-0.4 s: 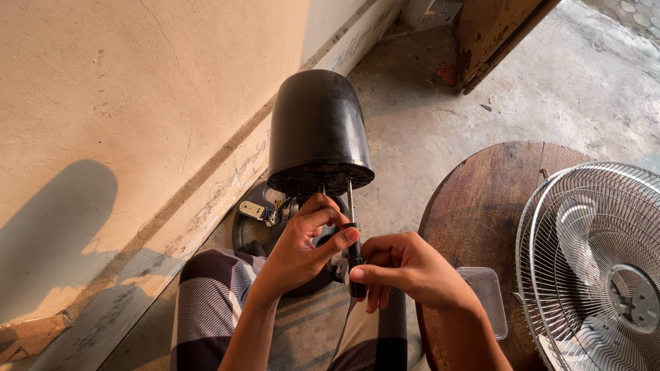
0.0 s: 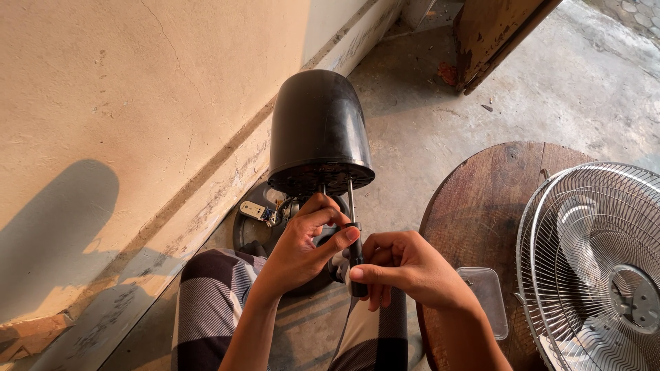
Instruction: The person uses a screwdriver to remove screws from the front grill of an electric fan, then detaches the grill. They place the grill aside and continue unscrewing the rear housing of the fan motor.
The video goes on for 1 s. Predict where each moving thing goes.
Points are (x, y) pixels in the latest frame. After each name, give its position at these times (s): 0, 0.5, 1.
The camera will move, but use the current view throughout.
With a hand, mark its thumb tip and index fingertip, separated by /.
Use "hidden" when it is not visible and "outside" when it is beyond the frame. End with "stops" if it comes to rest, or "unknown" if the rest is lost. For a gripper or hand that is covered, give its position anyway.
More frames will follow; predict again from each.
right hand: (354, 269)/(363, 275) (356, 268)/(350, 283) (353, 272)/(361, 283)

